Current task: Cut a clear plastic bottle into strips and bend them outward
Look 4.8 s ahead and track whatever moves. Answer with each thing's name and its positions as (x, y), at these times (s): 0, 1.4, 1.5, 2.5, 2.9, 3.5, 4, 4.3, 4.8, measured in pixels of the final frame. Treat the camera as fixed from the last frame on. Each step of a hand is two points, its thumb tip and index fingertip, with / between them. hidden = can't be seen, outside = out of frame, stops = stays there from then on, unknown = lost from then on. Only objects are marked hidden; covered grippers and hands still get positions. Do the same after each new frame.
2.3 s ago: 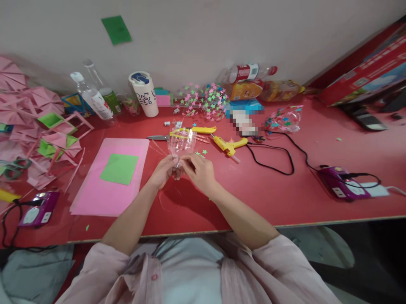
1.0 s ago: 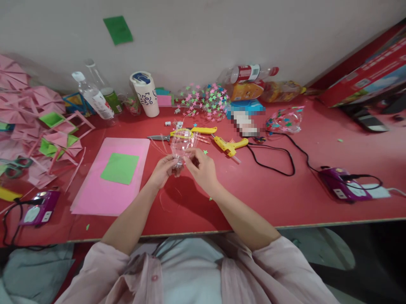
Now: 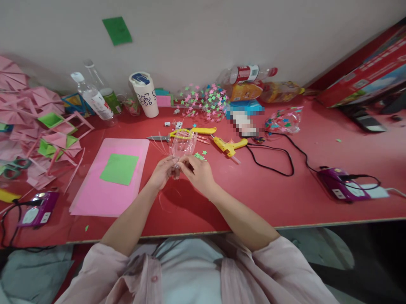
right hand: (179, 162)/(178, 165) (185, 158)/(184, 156) (183, 159)/(183, 160) (181, 161)/(178, 164) (180, 164)/(174, 162) (184, 158)/(181, 153) (182, 160)/(181, 161) (181, 163)/(177, 165) (181, 162)/(178, 164)

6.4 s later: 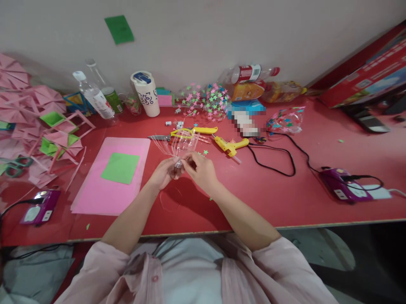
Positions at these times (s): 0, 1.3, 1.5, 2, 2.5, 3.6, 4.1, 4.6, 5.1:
left hand: (179, 157)/(181, 165) (179, 158)/(179, 160) (181, 160)/(181, 159) (181, 160)/(180, 161) (179, 157)/(177, 161) (181, 159)/(181, 158) (181, 160)/(183, 162) (177, 157)/(178, 162) (179, 158)/(175, 158)
right hand: (182, 161)/(181, 162) (185, 158)/(182, 154) (185, 157)/(184, 154) (183, 159)/(182, 160) (181, 162)/(178, 164) (186, 157)/(184, 153) (183, 159)/(183, 159) (180, 162)/(177, 165) (180, 163)/(175, 162)

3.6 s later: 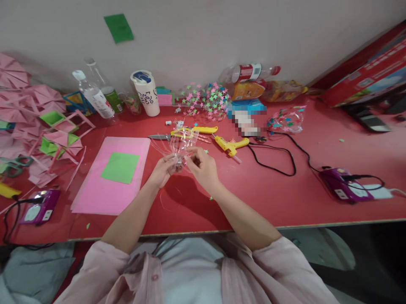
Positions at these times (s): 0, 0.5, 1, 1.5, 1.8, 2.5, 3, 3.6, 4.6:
right hand: (186, 157)/(184, 153) (183, 159)/(183, 159) (180, 162)/(177, 165) (180, 163)/(175, 162) (186, 157)/(181, 154) (186, 157)/(183, 153) (185, 158)/(184, 152) (182, 161)/(178, 164) (186, 157)/(182, 154)

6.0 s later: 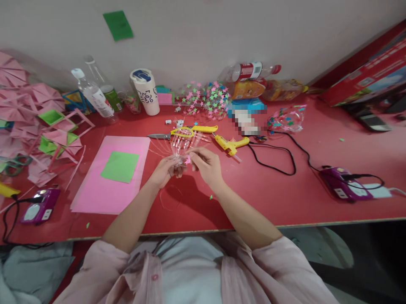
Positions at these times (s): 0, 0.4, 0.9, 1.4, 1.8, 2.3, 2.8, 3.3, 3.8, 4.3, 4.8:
right hand: (190, 154)/(187, 156) (191, 156)/(186, 158) (188, 154)/(197, 134) (188, 157)/(182, 156) (185, 160)/(178, 160) (182, 162)/(176, 163) (184, 160)/(176, 158) (187, 155)/(182, 152) (188, 154)/(186, 154) (185, 158)/(181, 160) (181, 162)/(177, 165)

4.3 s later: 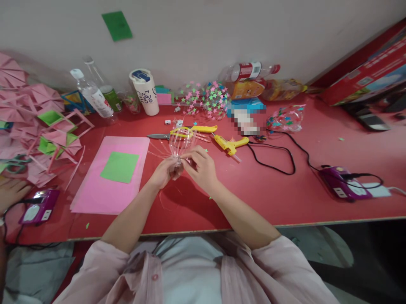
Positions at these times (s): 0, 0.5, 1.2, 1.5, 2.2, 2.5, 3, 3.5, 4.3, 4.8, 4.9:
right hand: (184, 158)/(180, 160) (181, 162)/(176, 165) (187, 155)/(181, 153) (187, 154)/(183, 152) (185, 156)/(183, 159) (182, 159)/(178, 162) (181, 161)/(175, 161) (187, 155)/(181, 153) (184, 158)/(181, 157) (180, 161)/(176, 165) (179, 162)/(176, 167)

